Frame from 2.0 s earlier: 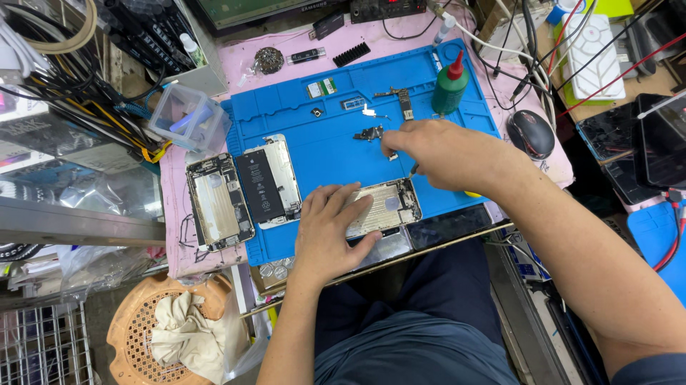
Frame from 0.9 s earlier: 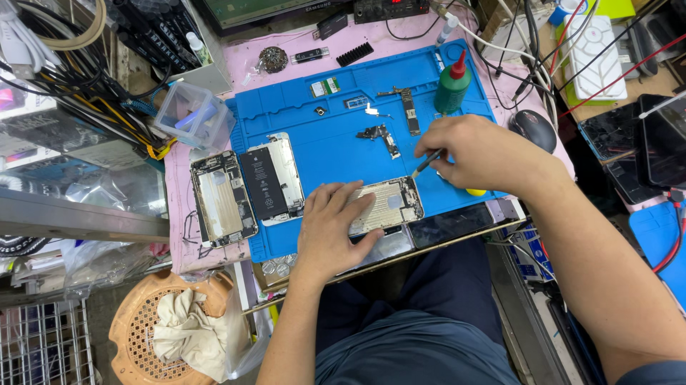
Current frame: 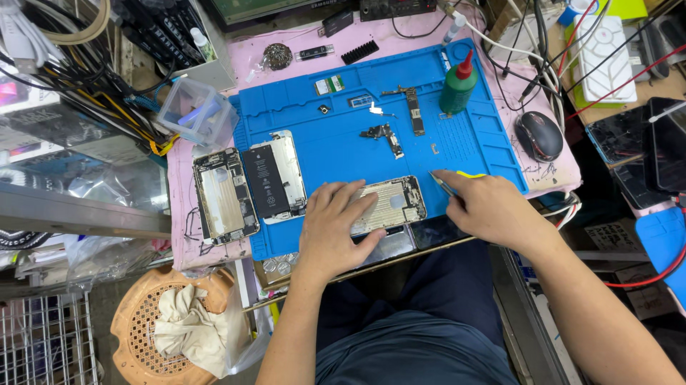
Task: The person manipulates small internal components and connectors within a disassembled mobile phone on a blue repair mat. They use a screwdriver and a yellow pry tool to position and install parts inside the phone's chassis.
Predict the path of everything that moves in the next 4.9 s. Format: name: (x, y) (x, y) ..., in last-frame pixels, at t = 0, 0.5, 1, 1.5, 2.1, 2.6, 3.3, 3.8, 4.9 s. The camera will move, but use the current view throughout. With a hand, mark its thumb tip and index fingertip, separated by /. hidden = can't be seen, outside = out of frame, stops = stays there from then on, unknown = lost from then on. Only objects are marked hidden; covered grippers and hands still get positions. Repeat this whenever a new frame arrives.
red-capped precision screwdriver: (450, 191) (462, 177) (477, 158) (449, 171) (437, 173) (454, 175) (442, 176) (441, 175) hidden
left hand: (381, 235)/(372, 199) (380, 234)/(371, 198) (381, 238)/(375, 199) (383, 237)/(369, 191) (383, 238)/(367, 187) (384, 240)/(369, 186) (383, 239)/(369, 186) (383, 238)/(368, 184) (382, 233)/(371, 180)
right hand: (450, 200)/(435, 171) (462, 218)/(439, 179) (470, 166)/(473, 151) (455, 172)/(458, 168) (443, 170)/(447, 167) (460, 175)/(464, 172) (449, 176)/(454, 170) (449, 175)/(452, 167) (416, 161)/(439, 155)

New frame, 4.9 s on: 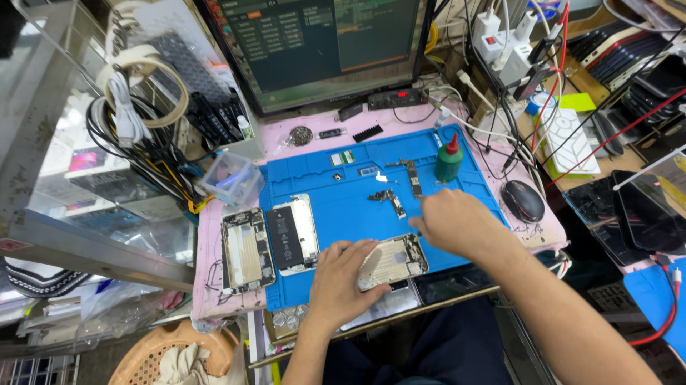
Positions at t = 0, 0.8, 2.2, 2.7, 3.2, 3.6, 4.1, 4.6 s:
silver phone chassis: (388, 263) (389, 259) (405, 285) (388, 265) (388, 263) (392, 259) (387, 261) (386, 259)
red-capped precision screwdriver: hidden hidden hidden (424, 234) (425, 226) (470, 227) (460, 264) (466, 265)
left hand: (386, 291)/(375, 241) (388, 285)/(372, 237) (406, 311)/(393, 253) (386, 296)/(374, 243) (386, 298)/(380, 238) (388, 291)/(378, 235) stops
right hand: (415, 225)/(435, 221) (423, 233)/(393, 219) (431, 266)/(410, 241) (428, 238)/(417, 226) (421, 240)/(419, 225) (470, 233)/(471, 227) (457, 270)/(452, 252) (451, 267)/(431, 237)

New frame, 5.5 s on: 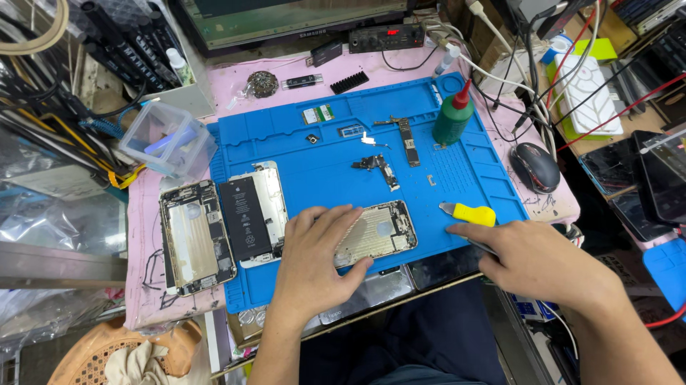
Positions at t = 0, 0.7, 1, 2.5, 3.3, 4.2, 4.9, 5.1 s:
red-capped precision screwdriver: (482, 246) (419, 190) (413, 185) (399, 196) (406, 194) (495, 194) hidden hidden
right hand: (483, 261)/(449, 222) (431, 205)/(433, 189) (421, 184)/(436, 184) (400, 191)/(401, 175) (414, 204)/(404, 187) (496, 202)/(485, 188) (477, 209)/(450, 192) (468, 219)/(449, 192)

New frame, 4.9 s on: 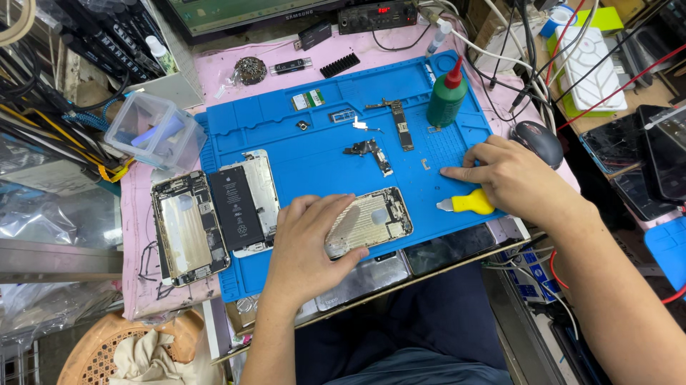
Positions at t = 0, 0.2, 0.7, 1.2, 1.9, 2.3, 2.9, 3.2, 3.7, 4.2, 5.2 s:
red-capped precision screwdriver: hidden hidden hidden (468, 163) (493, 166) stops
yellow pry tool: (469, 202) (469, 202) (469, 202) (469, 202) (490, 146) stops
right hand: (472, 190)/(444, 172) (463, 200)/(443, 173) (479, 192)/(450, 175) (488, 169)/(469, 153) (492, 155)/(487, 138) (431, 198)/(427, 188) (397, 206)/(396, 195) (398, 198)/(396, 190) (451, 148)/(448, 144) (432, 171)/(426, 163) (411, 236)/(412, 206)

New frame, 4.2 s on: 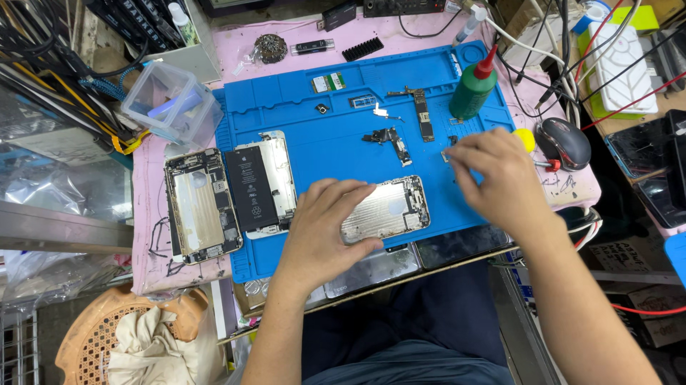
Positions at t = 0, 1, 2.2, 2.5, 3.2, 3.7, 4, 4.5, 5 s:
silver phone chassis: (384, 211) (379, 210) (395, 185) (387, 190) (384, 189) (383, 191) stops
left hand: (380, 250)/(371, 190) (380, 246)/(368, 188) (364, 246)/(363, 183) (375, 257)/(358, 177) (360, 231)/(350, 174) (359, 229)/(351, 180) stops
right hand: (454, 164)/(449, 155) (429, 229)/(432, 198) (442, 168)/(437, 149) (420, 198)/(417, 163) (417, 196)/(413, 162) (416, 198)/(410, 164) (417, 198)/(411, 166) stops

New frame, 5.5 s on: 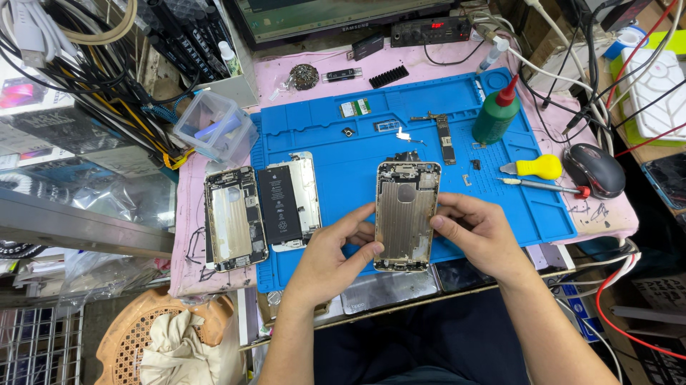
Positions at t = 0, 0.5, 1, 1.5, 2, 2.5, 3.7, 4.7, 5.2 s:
silver phone chassis: (405, 216) (407, 217) (401, 218) (393, 232) (398, 222) (391, 221) stops
left hand: (379, 248)/(375, 202) (378, 247)/(375, 204) (365, 234)/(369, 201) (362, 221)/(379, 205) (371, 211)/(387, 200) (361, 310)/(360, 306) (457, 200)/(449, 197) unknown
right hand: (436, 222)/(430, 199) (436, 224)/(428, 202) (443, 214)/(434, 188) (465, 200)/(460, 178) (460, 205)/(459, 187) (457, 208)/(455, 191) (507, 187)/(507, 176) (554, 187)/(553, 178) (488, 197)/(484, 190)

